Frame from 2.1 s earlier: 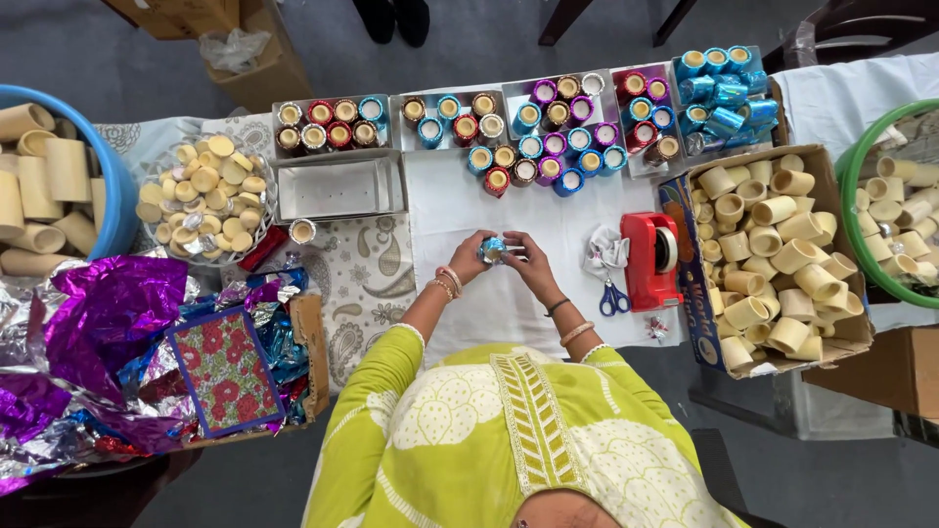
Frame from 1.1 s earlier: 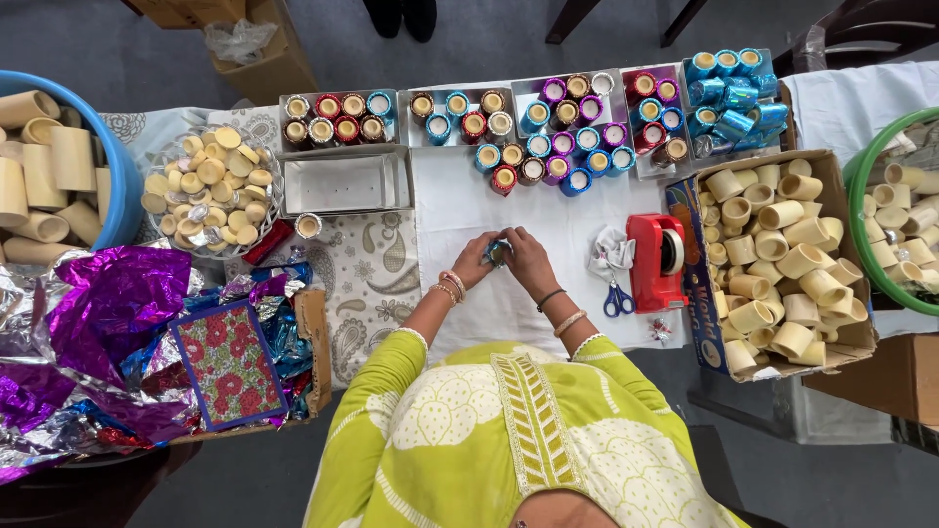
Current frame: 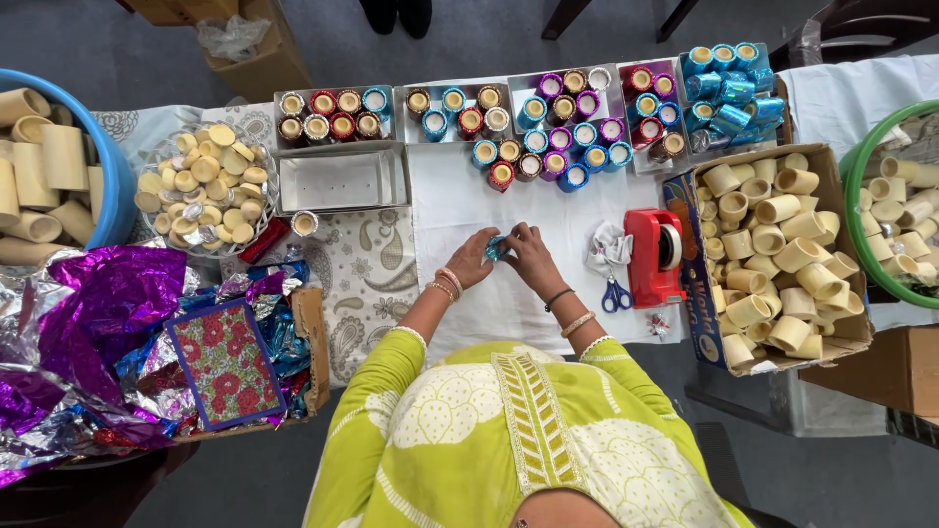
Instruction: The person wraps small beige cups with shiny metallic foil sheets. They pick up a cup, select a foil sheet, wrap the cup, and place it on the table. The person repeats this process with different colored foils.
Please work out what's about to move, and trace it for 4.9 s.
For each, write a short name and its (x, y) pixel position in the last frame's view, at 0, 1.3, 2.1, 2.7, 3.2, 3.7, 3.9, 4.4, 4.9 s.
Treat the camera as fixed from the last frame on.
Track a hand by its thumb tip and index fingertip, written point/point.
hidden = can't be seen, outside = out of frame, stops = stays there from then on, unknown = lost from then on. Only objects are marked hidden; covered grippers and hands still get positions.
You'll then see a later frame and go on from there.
left hand: (489, 257)/(497, 231) (492, 247)/(493, 228) (494, 262)/(496, 260) (492, 263)/(498, 262) (494, 266)/(497, 264) (495, 267)/(498, 263) (496, 257)/(496, 244) (503, 248)/(506, 245) (503, 249)/(504, 247)
right hand: (502, 260)/(502, 249) (500, 247)/(498, 246) (507, 247)/(513, 228) (505, 249)/(510, 239) (512, 248)/(517, 237) (505, 271)/(507, 258) stops

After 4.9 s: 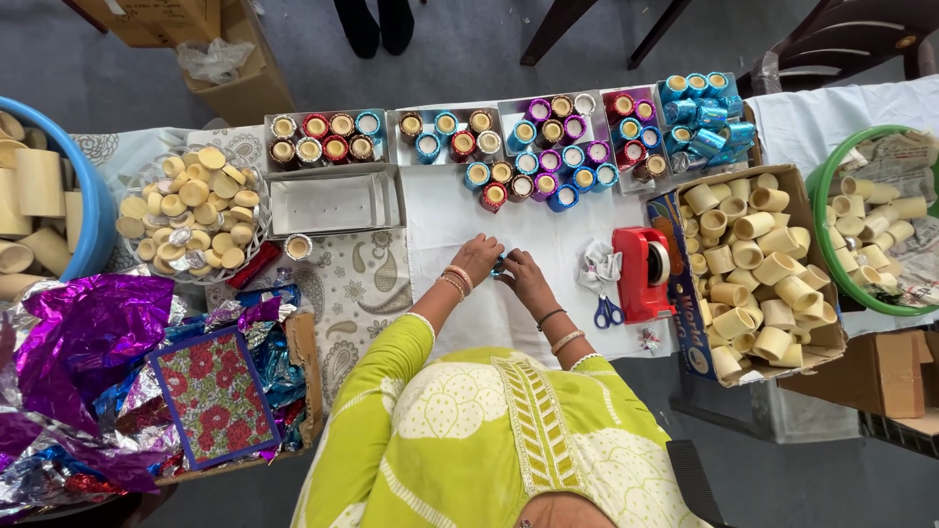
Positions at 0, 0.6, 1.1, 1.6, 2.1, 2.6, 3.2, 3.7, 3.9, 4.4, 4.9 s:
left hand: (495, 256)/(496, 255) (485, 256)/(491, 248) (481, 265)/(485, 264) (480, 268)/(486, 263) (485, 271)/(486, 269) stops
right hand: (498, 277)/(499, 266) (501, 275)/(500, 263) (499, 278)/(499, 263) (498, 274)/(497, 267) (500, 279)/(498, 265) (496, 274)/(497, 263) (501, 274)/(499, 254) (497, 255)/(496, 249) (496, 256)/(495, 246) (497, 259)/(494, 255) (509, 245)/(505, 238)

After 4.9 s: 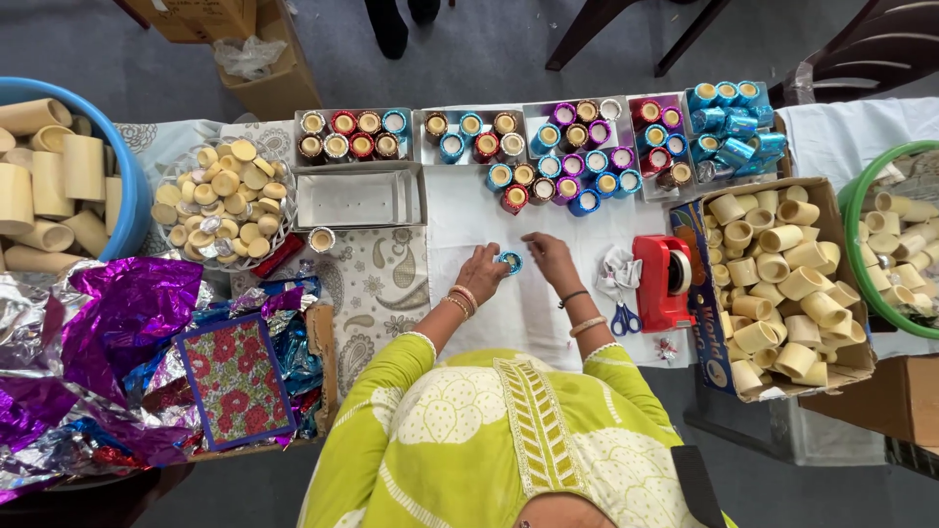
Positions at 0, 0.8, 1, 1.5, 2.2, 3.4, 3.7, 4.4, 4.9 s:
left hand: (504, 274)/(507, 272) (503, 275)/(505, 270) (501, 279)/(504, 270) (484, 274)/(503, 265) (504, 282)/(506, 274) stops
right hand: (526, 247)/(522, 239) (520, 278)/(516, 266) (518, 277)/(516, 271) (520, 280)/(521, 273) (517, 283)/(518, 273) (562, 295)/(560, 288) (515, 283)/(516, 272) stops

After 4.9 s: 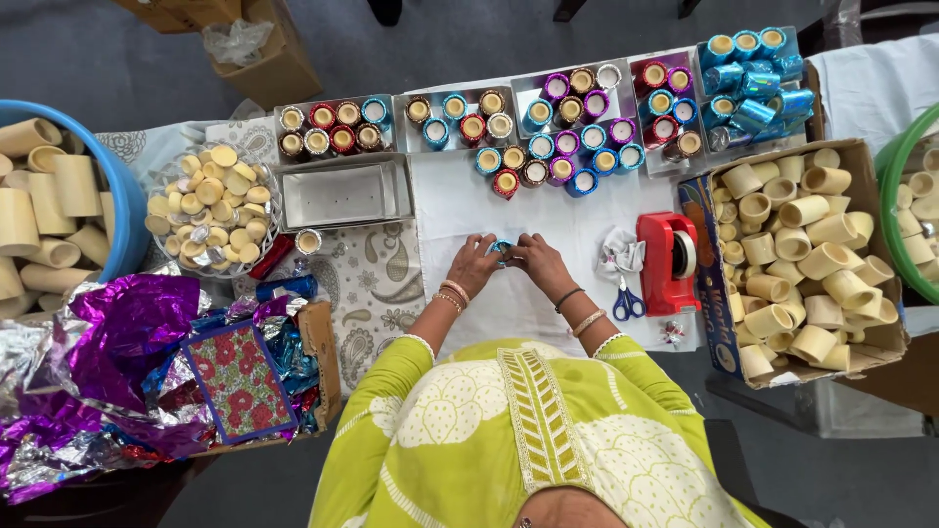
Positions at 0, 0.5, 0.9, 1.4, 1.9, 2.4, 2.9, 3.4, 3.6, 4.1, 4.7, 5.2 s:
small round beige lid: hidden hidden hidden hidden hidden hidden hidden (198, 185) (257, 200) (488, 245) (496, 248) (499, 250)
left hand: (497, 265)/(499, 254) (495, 262)/(496, 248) (493, 271)/(488, 248) (278, 219)/(271, 212) (188, 197)/(167, 178) (172, 185)/(166, 185) (215, 197)/(206, 194) (219, 191)/(217, 195) (252, 198)/(251, 199) (480, 241)/(482, 236) (490, 241)/(493, 237) (494, 243)/(495, 240)
right hand: (511, 262)/(509, 258) (506, 265)/(503, 255) (503, 270)/(499, 263) (505, 275)/(500, 266) (502, 272)/(498, 265) (505, 271)/(500, 263) (507, 270)/(502, 263) (512, 267)/(508, 260) (512, 261)/(509, 247) (498, 253)/(496, 246) (502, 247)/(504, 238) (502, 245)/(505, 240)

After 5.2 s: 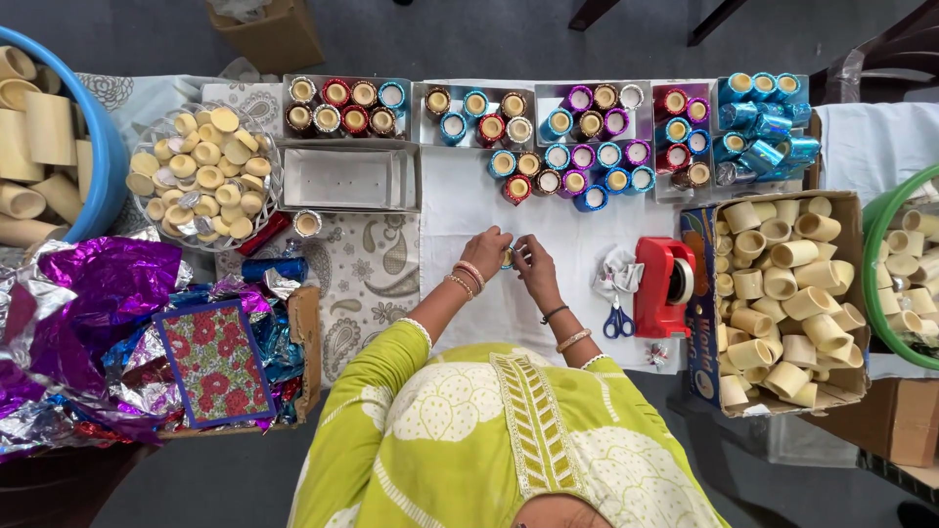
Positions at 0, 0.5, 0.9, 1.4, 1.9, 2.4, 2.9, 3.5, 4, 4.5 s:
blue foil-wrapped cup: (508, 258) (502, 255) (503, 256) (494, 201) (493, 189) (486, 185) stops
small round beige lid: (508, 257) (502, 254) (502, 254) (491, 199) (492, 187) stops
bare beige cup: hidden hidden hidden hidden hidden hidden hidden (745, 270) (514, 281) (478, 288)
crumpled white rag: (618, 274) (618, 274) (618, 274) (618, 274) (618, 274) (618, 274) (618, 274) (618, 274) (618, 274) (608, 256)
left hand: (503, 248)/(504, 246) (459, 243)/(455, 239) (447, 278)/(443, 249) (446, 277)/(443, 251) unknown
right hand: (513, 252)/(516, 247) (522, 251)/(527, 241) (494, 269)/(504, 237) (482, 213)/(497, 184) (483, 201)/(500, 172) (509, 225)/(526, 202) (731, 258)/(745, 253) (733, 273)/(756, 273) (527, 300)/(532, 265) (598, 254)/(605, 248)

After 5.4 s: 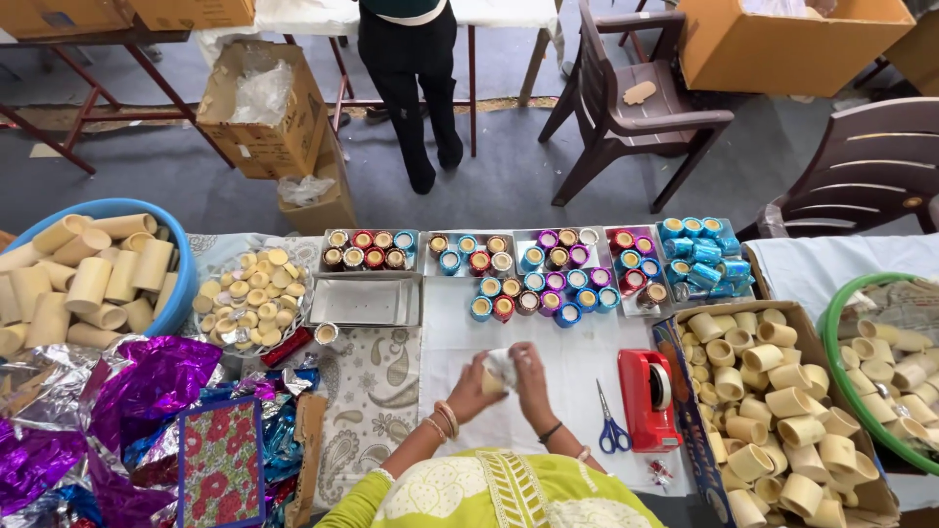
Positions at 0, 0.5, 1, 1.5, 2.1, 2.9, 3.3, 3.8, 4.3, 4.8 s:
bare beige cup: (493, 380) (490, 357) (496, 362) (478, 358) (456, 366) stops
crumpled white rag: (502, 364) (494, 332) (553, 354) (602, 373) stops
brown and silver foil sheet: hidden hidden hidden hidden hidden hidden hidden (140, 442) (108, 422) (257, 403)
left hand: (504, 394)/(487, 352) (492, 353)/(491, 351) (506, 381)/(495, 346) (483, 372)/(486, 344) (320, 432)/(322, 419) (235, 438)/(210, 431) (158, 454)/(142, 430) (112, 423)/(114, 425) (68, 413)/(67, 423) (216, 385)/(223, 399)
right hand: (511, 354)/(507, 359) (498, 349)/(493, 328) (511, 358)/(502, 366) (595, 373)/(595, 365) (546, 357)/(543, 354) (491, 391)/(488, 389) (360, 406)/(353, 403) (377, 414)/(374, 412) (347, 416)/(341, 416) (297, 427)/(279, 380)

